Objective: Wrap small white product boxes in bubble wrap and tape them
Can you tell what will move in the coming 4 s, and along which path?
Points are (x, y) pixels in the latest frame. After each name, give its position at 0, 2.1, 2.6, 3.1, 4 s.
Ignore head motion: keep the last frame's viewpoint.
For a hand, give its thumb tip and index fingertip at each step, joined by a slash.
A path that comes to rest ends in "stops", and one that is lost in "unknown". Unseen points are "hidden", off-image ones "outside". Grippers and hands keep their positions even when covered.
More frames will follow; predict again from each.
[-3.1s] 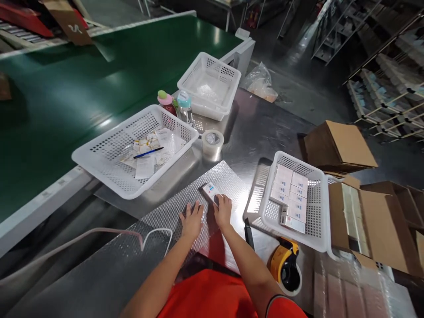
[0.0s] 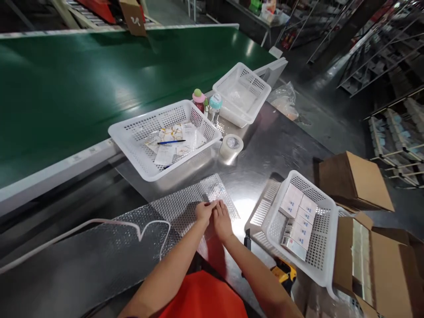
long white product box: (213, 196) (211, 199) (198, 204) (184, 206) (224, 199)
small pinkish-white product box: (216, 203) (215, 205) hidden hidden (228, 207)
long bubble wrap sheet: (176, 216) (151, 234) (131, 242) (119, 249) (171, 225)
right hand: (215, 214)/(210, 204) (212, 213)/(218, 197) (194, 222)/(193, 211) (181, 221)/(181, 203) (244, 236)/(249, 228)

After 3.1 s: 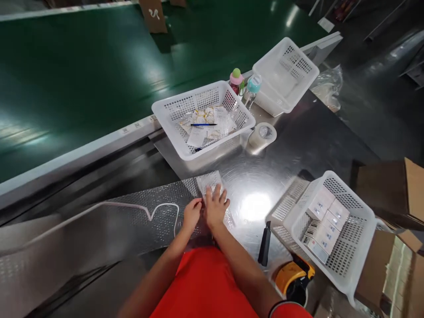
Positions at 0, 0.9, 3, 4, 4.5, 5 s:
long white product box: (212, 190) (250, 191) (249, 185) (249, 182) (252, 190) (252, 205)
long bubble wrap sheet: (159, 216) (200, 206) hidden (193, 194) (187, 191) hidden
black utility knife: (264, 245) (273, 236) stops
right hand: (209, 204)/(210, 187) (267, 230)/(272, 223) (253, 198)/(252, 186) (246, 197)/(251, 188) (243, 204)/(249, 196) (254, 231)/(259, 218)

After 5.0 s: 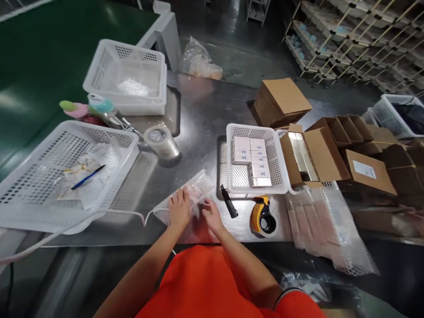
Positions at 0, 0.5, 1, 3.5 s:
long white product box: (191, 194) (190, 203) (181, 211) (289, 231)
yellow tape dispenser: (263, 218) (261, 217) (187, 213) hidden
left hand: (186, 204)/(185, 188) (190, 212)/(196, 204) (190, 219)/(195, 212) (251, 220)/(247, 212)
right hand: (206, 211)/(203, 199) (255, 226)/(257, 226) (198, 206)/(203, 216) (302, 241)/(291, 228)

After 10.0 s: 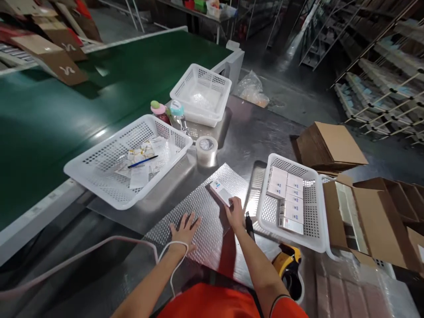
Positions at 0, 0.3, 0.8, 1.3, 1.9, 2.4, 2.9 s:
small pinkish-white product box: hidden hidden hidden (272, 195) (213, 197) stops
left hand: (191, 248)/(200, 219) (191, 249)/(200, 219) (189, 247)/(198, 222) (187, 251)/(200, 220) (191, 250)/(201, 219) (216, 203)/(213, 208) (216, 201)/(211, 207)
right hand: (227, 205)/(228, 200) (227, 207)/(227, 204) (256, 201)/(255, 192) (280, 200)/(275, 196) (216, 205)/(215, 200) (215, 206)/(218, 200) (215, 205)/(220, 200)

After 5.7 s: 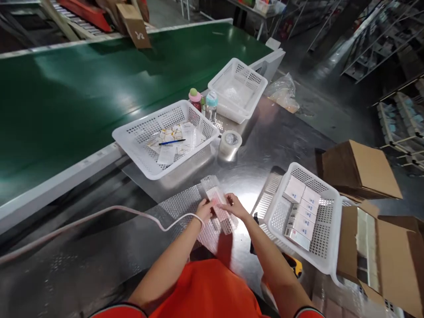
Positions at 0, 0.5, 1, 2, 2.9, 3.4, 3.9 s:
long bubble wrap sheet: (185, 212) (156, 230) (150, 240) (169, 233) stops
right hand: (219, 204)/(223, 197) (220, 202)/(227, 194) (209, 215)/(207, 205) (219, 214)/(220, 190) (226, 217)/(235, 202) (215, 207)/(222, 188) (217, 209)/(227, 191)

